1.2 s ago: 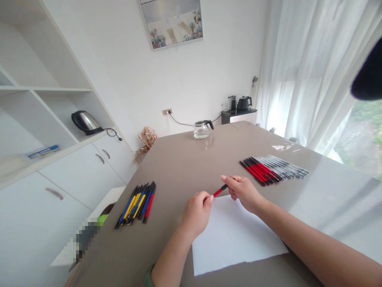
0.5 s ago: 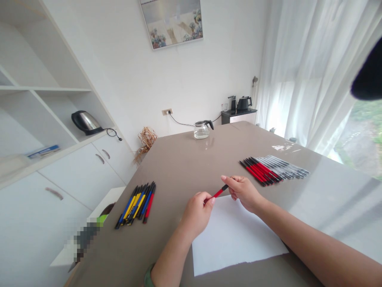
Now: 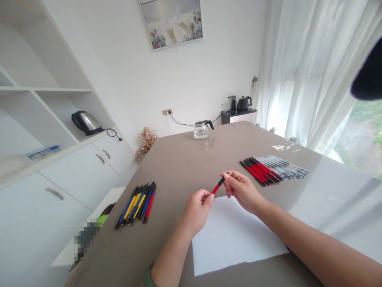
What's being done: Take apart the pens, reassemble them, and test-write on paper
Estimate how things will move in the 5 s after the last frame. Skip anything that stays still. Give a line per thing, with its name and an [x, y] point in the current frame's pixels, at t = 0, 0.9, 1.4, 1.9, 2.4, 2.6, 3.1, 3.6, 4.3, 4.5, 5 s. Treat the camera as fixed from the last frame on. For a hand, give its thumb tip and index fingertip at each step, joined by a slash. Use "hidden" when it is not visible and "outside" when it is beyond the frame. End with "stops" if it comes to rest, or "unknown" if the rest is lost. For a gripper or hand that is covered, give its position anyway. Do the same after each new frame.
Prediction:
red and black pen: [215, 191] [215, 193] [216, 192] [218, 193] [216, 193] [216, 193] [218, 194] [202, 188] [263, 165] [270, 167] [269, 167]
left hand: [213, 195]/[214, 202] [216, 198]/[216, 207] [216, 197]/[216, 207] [216, 197]/[219, 209] [215, 198]/[217, 207] [216, 198]/[216, 208] [218, 200]/[222, 203] [209, 190]/[211, 191] [240, 250]/[245, 234] [238, 252]/[247, 237] [239, 251]/[248, 240]
right hand: [228, 177]/[224, 180] [229, 176]/[231, 182] [229, 175]/[228, 180] [229, 175]/[224, 177] [230, 174]/[225, 177] [229, 175]/[230, 182] [227, 176]/[224, 180] [215, 196]/[212, 197] [278, 144]/[269, 150] [288, 147]/[278, 157] [289, 149]/[279, 158]

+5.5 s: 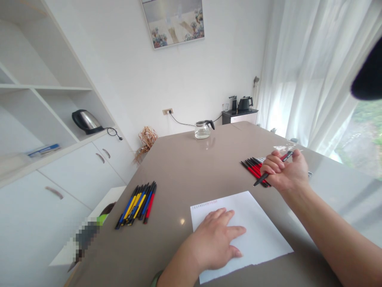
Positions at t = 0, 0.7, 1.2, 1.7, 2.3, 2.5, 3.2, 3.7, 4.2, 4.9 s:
red and black pen: [273, 167] [274, 167] [273, 168] [272, 169] [253, 165] [233, 180] [240, 187] stops
right hand: [296, 149]/[283, 157] [292, 150]/[284, 157] [288, 151]/[282, 157] [287, 152]/[280, 158] [261, 157]/[250, 159] [234, 172]/[228, 180] [229, 193]/[226, 195] [229, 195]/[226, 198] stops

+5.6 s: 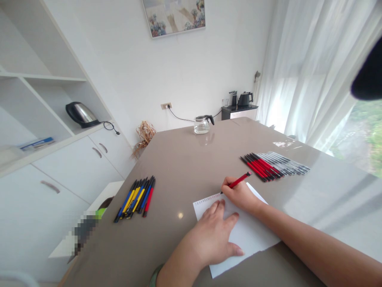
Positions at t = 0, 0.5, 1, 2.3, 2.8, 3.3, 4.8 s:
red and black pen: [236, 183] [237, 182] [237, 182] [237, 182] [237, 182] [236, 181] [241, 165]
left hand: [248, 260]/[240, 217] [248, 260]/[239, 218] [248, 260]/[239, 217] [248, 260]/[240, 217] [249, 261]/[239, 217] [247, 260]/[240, 217] [235, 258]/[232, 216]
right hand: [227, 188]/[226, 192] [227, 189]/[227, 192] [227, 189]/[227, 192] [228, 189]/[227, 193] [228, 189]/[227, 192] [228, 189]/[228, 192] [248, 159]/[241, 160]

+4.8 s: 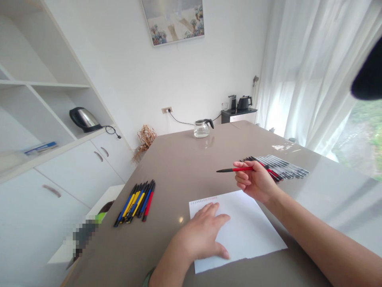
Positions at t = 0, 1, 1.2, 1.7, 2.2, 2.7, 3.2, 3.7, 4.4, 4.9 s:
red and black pen: [239, 169] [237, 169] [238, 170] [236, 165] [248, 157] [252, 154] [245, 169] [248, 168] [249, 172] [249, 172]
right hand: [246, 164]/[239, 164] [255, 159]/[240, 166] [256, 160]/[242, 168] [245, 167]/[238, 162] [265, 153]/[253, 157] [266, 155]/[250, 150] [251, 174]/[248, 172] [254, 172]/[255, 173] [231, 188]/[239, 194] [231, 190]/[239, 196]

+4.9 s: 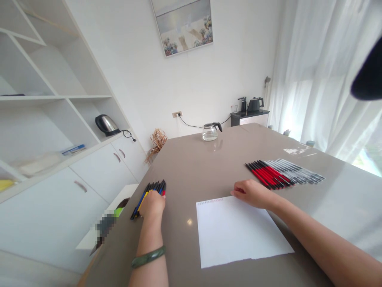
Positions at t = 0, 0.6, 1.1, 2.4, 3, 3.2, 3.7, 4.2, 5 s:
red and black pen: hidden [205, 188] [200, 200] [208, 195] stops
right hand: [236, 192]/[244, 198] [216, 204]/[217, 211] [215, 210]/[216, 222] [216, 208]/[219, 216] stops

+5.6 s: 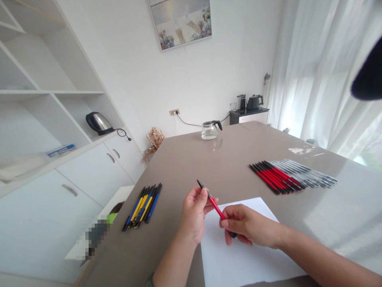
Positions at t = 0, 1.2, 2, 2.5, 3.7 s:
red and black pen: [217, 209] [220, 217] [232, 233] [240, 239] [241, 237]
black pen grip tip: hidden [195, 184] [206, 190] [198, 186] [184, 194]
left hand: [205, 191]/[208, 192] [197, 187]/[201, 184] [208, 193]/[213, 193] [199, 188]/[203, 185] [187, 197]/[183, 201]
right hand: [224, 223]/[230, 229] [226, 228]/[227, 237] [222, 218]/[218, 220] [225, 216]/[225, 224] [226, 208]/[229, 219]

